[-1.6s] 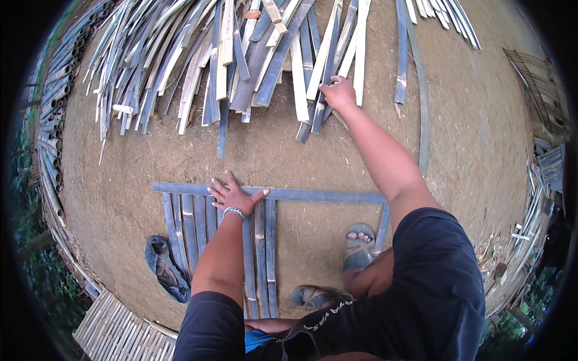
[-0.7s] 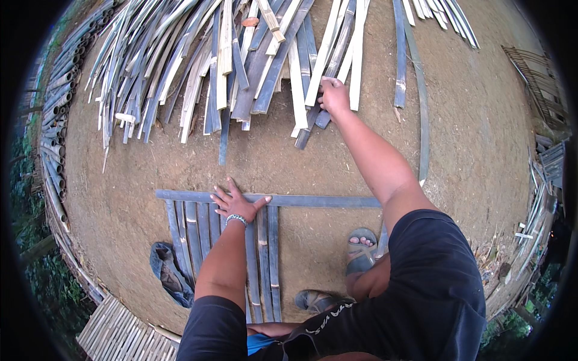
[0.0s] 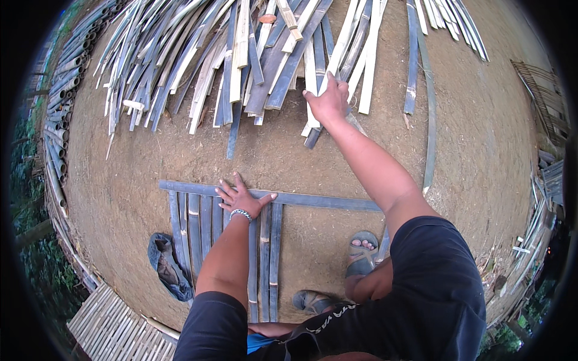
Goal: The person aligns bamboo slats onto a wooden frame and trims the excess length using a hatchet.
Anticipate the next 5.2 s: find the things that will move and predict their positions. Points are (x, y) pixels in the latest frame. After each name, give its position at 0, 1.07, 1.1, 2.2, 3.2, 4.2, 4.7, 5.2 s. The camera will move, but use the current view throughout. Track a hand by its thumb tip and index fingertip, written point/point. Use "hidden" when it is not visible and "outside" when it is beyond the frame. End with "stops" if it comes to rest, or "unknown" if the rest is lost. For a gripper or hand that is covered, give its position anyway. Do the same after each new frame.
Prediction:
long dark bamboo slat: (301, 49) (301, 49) (301, 49) (334, 45) (314, 184) outside outside (310, 359)
pale bamboo slat: (340, 47) (334, 28) (334, 28) hidden hidden hidden hidden hidden
right hand: (307, 94)/(334, 75) (282, 86)/(297, 69) (278, 87)/(292, 72) (332, 98)/(342, 69) (297, 296)/(296, 286) (376, 237)/(367, 233) (374, 274)/(374, 266) (331, 211)/(330, 203)

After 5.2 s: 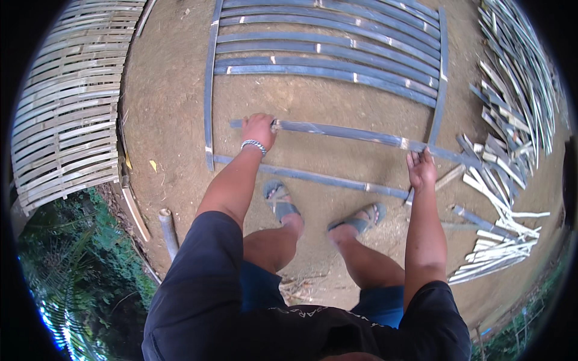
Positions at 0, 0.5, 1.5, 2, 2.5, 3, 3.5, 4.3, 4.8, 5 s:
long dark bamboo slat: (357, 134) (331, 93) (349, 94) stops
left hand: (273, 131)/(271, 120) (269, 99)/(263, 84) (335, 97)/(340, 85) (335, 97)/(340, 86) (333, 98)/(339, 86) (329, 99)/(336, 86) (333, 100)/(336, 87) (335, 99)/(339, 86) stops
right hand: (425, 148)/(422, 146) (382, 102)/(389, 108) (426, 123)/(437, 125) (426, 114)/(441, 115) (422, 116)/(440, 115) unknown

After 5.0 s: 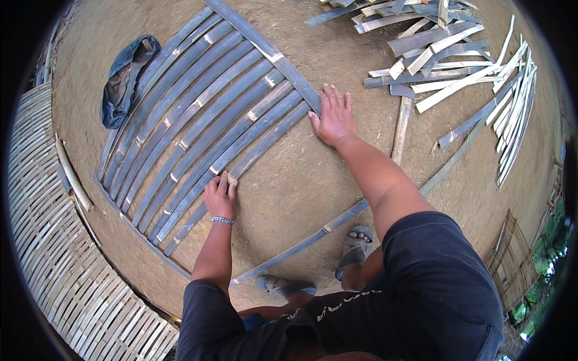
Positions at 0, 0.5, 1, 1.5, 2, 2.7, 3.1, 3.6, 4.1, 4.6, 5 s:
dark plastic bag: (126, 80) (126, 80) (126, 80) (126, 80) (126, 80) (126, 80) (126, 80) (126, 80) (126, 80) (134, 73) (128, 48)
left hand: (235, 184)/(225, 172) (233, 185)/(225, 173) (234, 185)/(226, 173) (238, 186)/(224, 171) (293, 96)/(270, 65) (309, 107)/(289, 58) (310, 106)/(289, 56) (319, 102)/(300, 52) (171, 74)/(162, 58) (134, 104)/(116, 106) (105, 65)/(103, 67)
right hand: (312, 113)/(322, 91) (312, 113)/(322, 92) (312, 113)/(322, 92) (313, 114)/(322, 91) (313, 120)/(320, 95) (309, 133)/(314, 105) (312, 129)/(317, 101) (320, 143)/(334, 114) (329, 188)/(338, 157) (335, 194)/(345, 169) (337, 193)/(347, 169)

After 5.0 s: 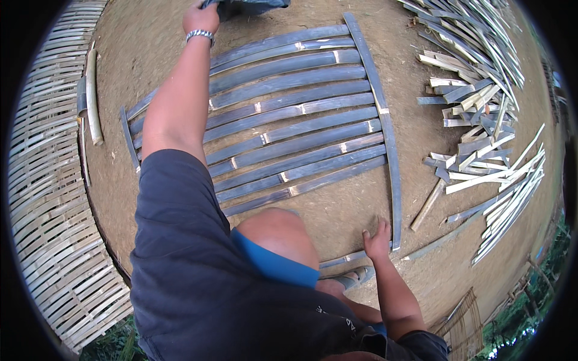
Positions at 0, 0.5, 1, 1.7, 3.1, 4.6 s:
dark plastic bag: (248, 5) (277, 32) (296, 94) (286, 85) (289, 96) (289, 96)
left hand: (214, 3)/(207, 3) (223, 30)/(219, 25) (266, 99)/(262, 88) (270, 62)/(280, 53) (260, 60)/(259, 56) (317, 64)/(331, 63)
right hand: (365, 232)/(381, 216) (365, 234)/(380, 217) (361, 235)/(377, 219) (362, 238)/(377, 222) (368, 235)/(381, 225) (370, 208)/(387, 194)

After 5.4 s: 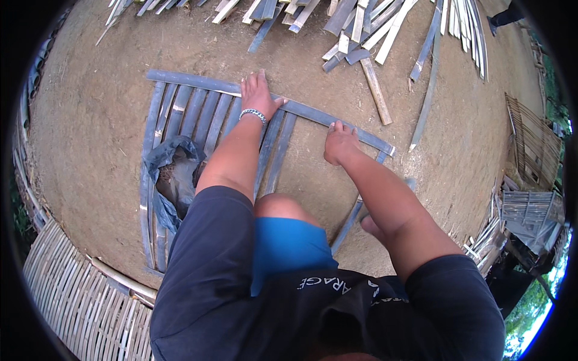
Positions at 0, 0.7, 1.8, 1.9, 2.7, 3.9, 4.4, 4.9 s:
wooden-handled hatchet: (375, 88) (375, 88) (372, 87) (373, 87) (387, 90) (331, 111) (327, 108) (327, 104)
left hand: (283, 101)/(258, 70) (279, 110)/(254, 76) (280, 136)/(278, 131) (281, 135)/(279, 129) (293, 114)/(290, 112) stops
right hand: (334, 150)/(335, 125) (332, 118)/(334, 112) (368, 90)/(370, 68) (368, 89)/(371, 66) (381, 86)/(376, 79) (338, 115)/(325, 104) (339, 112)/(324, 101) (339, 108)/(325, 100)

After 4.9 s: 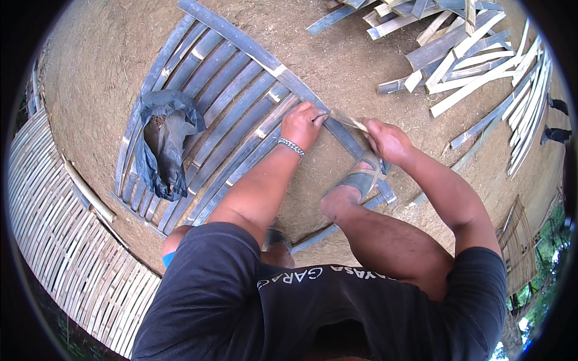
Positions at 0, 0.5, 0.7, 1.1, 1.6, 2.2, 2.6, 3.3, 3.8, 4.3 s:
wooden-handled hatchet: (360, 127) (364, 134) (363, 145) (364, 137) (368, 157) (362, 142) (368, 133) (362, 143) (366, 138) (362, 139)
left hand: (322, 119)/(323, 113) (312, 74)/(301, 49) (315, 76)/(306, 51) (314, 78)/(308, 53) (313, 79)/(308, 55) (313, 79)/(307, 53) (302, 141)/(296, 125) (300, 145)/(293, 133) (313, 131)/(303, 101) (308, 127)/(306, 102)
right hand: (370, 138)/(361, 122) (371, 145)/(365, 127) (368, 154)/(358, 133) (369, 145)/(358, 125) (367, 158)/(357, 143) (373, 147)/(361, 133) (374, 141)/(363, 124) (368, 152)/(358, 134) (371, 147)/(361, 128) (369, 148)/(358, 128)

